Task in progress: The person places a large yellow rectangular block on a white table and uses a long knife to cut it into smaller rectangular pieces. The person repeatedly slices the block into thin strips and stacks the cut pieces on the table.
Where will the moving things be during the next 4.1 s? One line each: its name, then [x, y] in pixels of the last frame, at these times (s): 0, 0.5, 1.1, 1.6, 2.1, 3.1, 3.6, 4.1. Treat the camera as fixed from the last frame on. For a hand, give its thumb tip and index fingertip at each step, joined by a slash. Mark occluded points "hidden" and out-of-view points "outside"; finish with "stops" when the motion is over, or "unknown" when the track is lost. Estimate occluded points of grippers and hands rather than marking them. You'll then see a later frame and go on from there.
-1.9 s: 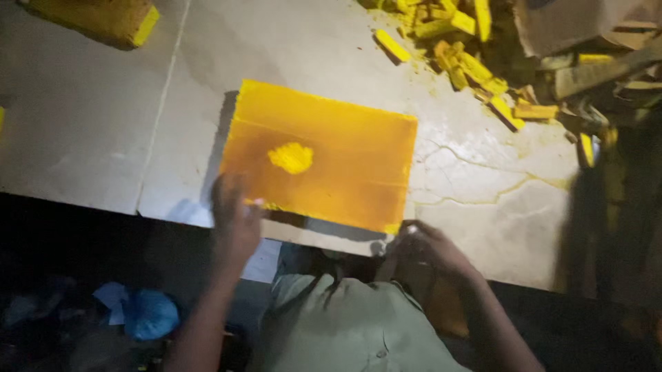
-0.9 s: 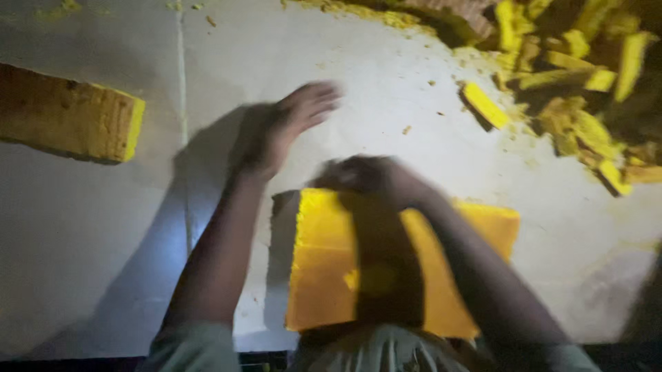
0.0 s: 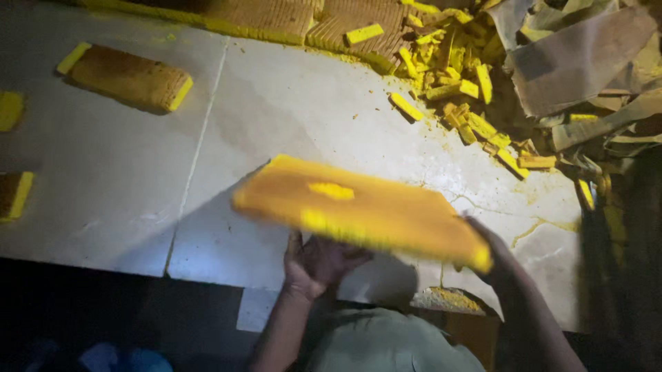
large yellow cake slab: [357, 210] [340, 166] [340, 166] [340, 166] [346, 190] [348, 221] stops
long knife: hidden hidden hidden hidden hidden [536, 269] [357, 182] [358, 183]
left hand: [292, 228]/[329, 209] [225, 201]/[190, 187] [353, 266]/[361, 245] [255, 149]/[248, 127] [306, 152]/[299, 134] [270, 277]/[249, 222] [278, 275]/[261, 218] [298, 279]/[302, 221]
right hand: [463, 220]/[445, 221] [425, 313]/[428, 304] [387, 314]/[378, 294] [500, 239]/[513, 234] [396, 172]/[407, 160] [507, 308]/[524, 297] [342, 231]/[357, 222] [339, 237]/[357, 224]

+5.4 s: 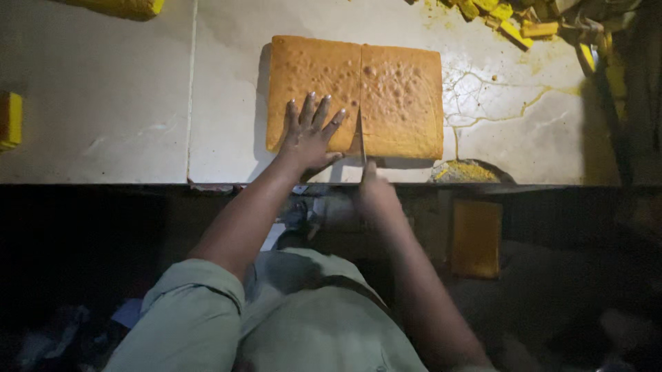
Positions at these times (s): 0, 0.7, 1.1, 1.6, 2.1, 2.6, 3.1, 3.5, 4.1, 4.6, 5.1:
large yellow cake slab: [356, 98] [356, 98] [356, 98] [356, 98] [356, 98] [356, 98] [356, 98] [356, 98] [356, 98] [356, 98] [486, 82]
long knife: [362, 134] [328, 51] [323, 45] [322, 42] [320, 152] [401, 86] [402, 64] [405, 40] [402, 140] [419, 151] [490, 194]
left hand: [343, 158]/[346, 108] [298, 167]/[286, 114] [302, 170]/[289, 119] [300, 161]/[291, 110] [305, 156]/[292, 101] [295, 168]/[286, 118] [349, 178]/[352, 123] [383, 162]/[395, 118] [386, 163]/[396, 115] [327, 132]/[330, 95] [428, 143]/[445, 87]
right hand: [363, 187]/[372, 167] [323, 119]/[338, 101] [306, 124]/[327, 101] [316, 90]/[333, 74] [319, 205]/[330, 181] [391, 153]/[404, 135] [393, 127]/[411, 106] [385, 103]/[402, 95] [405, 180]/[410, 180] [404, 211]/[412, 197] [437, 221]/[450, 225]

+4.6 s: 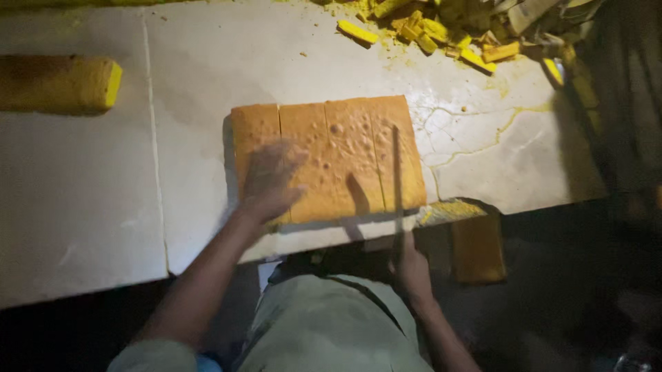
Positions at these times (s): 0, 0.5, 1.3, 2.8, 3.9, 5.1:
large yellow cake slab: [328, 159] [451, 121] [493, 122] stops
long knife: [398, 188] [477, 222] [369, 170] [382, 242] [376, 201] [342, 225]
narrow rectangular cake piece: hidden hidden [292, 152] [308, 217] [306, 175] [310, 160]
left hand: [300, 190]/[297, 154] [404, 189]/[410, 134] [288, 232]/[263, 216] [368, 210]/[359, 175] [320, 133]/[310, 104] [320, 207]/[314, 171]
right hand: [393, 252]/[399, 235] [427, 258]/[441, 259] [381, 223]/[389, 207] [398, 310]/[399, 284] [379, 260]/[390, 248] [353, 281]/[353, 287]

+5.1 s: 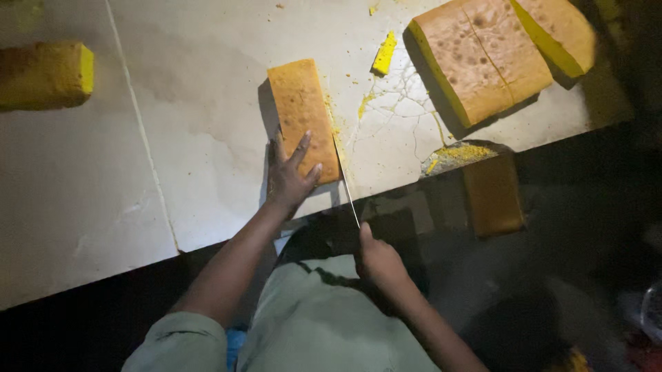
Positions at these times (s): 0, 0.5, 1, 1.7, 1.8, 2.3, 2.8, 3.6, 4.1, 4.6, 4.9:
long knife: [346, 186] [353, 179] [393, 105] [365, 98] [396, 54] [397, 157] [361, 131] [353, 114] [362, 153] [385, 195] [351, 125]
narrow rectangular cake piece: [304, 122] [277, 77] [266, 66] [248, 45] [246, 45] [313, 171] [311, 174] [313, 174] stops
thin yellow cake trimming: [384, 54] [384, 54] [384, 54] [384, 54] [402, 25] [397, 31] stops
left hand: [320, 169]/[308, 131] [280, 141]/[298, 125] [282, 152]/[272, 125] [281, 46]/outside [278, 39]/outside [334, 192]/[328, 134] [364, 154]/[353, 123] [358, 151]/[344, 118] [358, 157]/[342, 126] [357, 158]/[342, 127] [352, 154]/[335, 122]
right hand: [364, 240]/[365, 246] [384, 229]/[394, 215] [417, 155]/[420, 149] [415, 129]/[415, 122] [419, 106]/[428, 104] [422, 210]/[422, 194] [389, 197]/[393, 177] [379, 191]/[383, 159] [395, 224]/[394, 191] [406, 253]/[411, 238] [377, 197]/[379, 166]

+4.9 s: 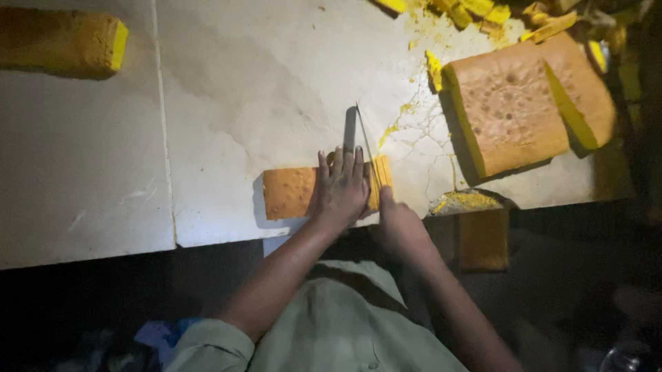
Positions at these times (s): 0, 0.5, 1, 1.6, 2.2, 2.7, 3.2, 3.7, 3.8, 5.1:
long knife: [369, 150] [370, 189] [381, 217] [369, 202] [360, 191] [347, 138] [352, 169] [359, 214] [350, 181] [343, 179]
left hand: [367, 180]/[356, 147] [366, 184]/[355, 150] [361, 185]/[352, 154] [358, 186]/[347, 152] [351, 185]/[341, 150] [347, 177]/[336, 148] [346, 181]/[335, 149] [344, 185]/[331, 153] [343, 184]/[329, 151] [333, 184]/[320, 152]
right hand: [381, 224]/[388, 195] [388, 265]/[393, 230] [385, 298]/[391, 253] [375, 285]/[384, 233] [360, 267]/[373, 238] [354, 216]/[366, 188] [365, 245]/[375, 209] [358, 290]/[376, 259] [365, 256]/[371, 226] [359, 253]/[362, 217]

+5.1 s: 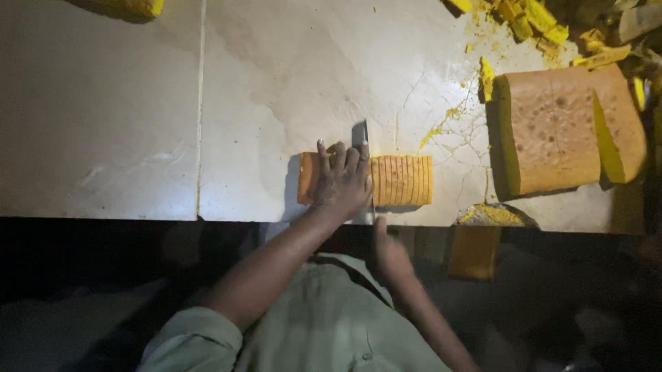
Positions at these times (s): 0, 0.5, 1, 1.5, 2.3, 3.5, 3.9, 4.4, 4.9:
long knife: [370, 174] [375, 205] [367, 188] [356, 130] [356, 190] [343, 129] [349, 185] [350, 214] [332, 139]
left hand: [367, 178]/[360, 143] [364, 179]/[358, 144] [358, 176]/[352, 143] [355, 174]/[348, 145] [349, 175]/[343, 141] [341, 169]/[334, 136] [341, 176]/[335, 140] [335, 175]/[330, 141] [329, 167]/[325, 135]
right hand: [376, 250]/[385, 214] [375, 289]/[384, 255] [362, 271]/[379, 228] [353, 216]/[368, 177] [347, 281]/[368, 219] [342, 221]/[359, 185] [351, 251]/[363, 244] [338, 285]/[361, 257] [333, 221]/[346, 193]

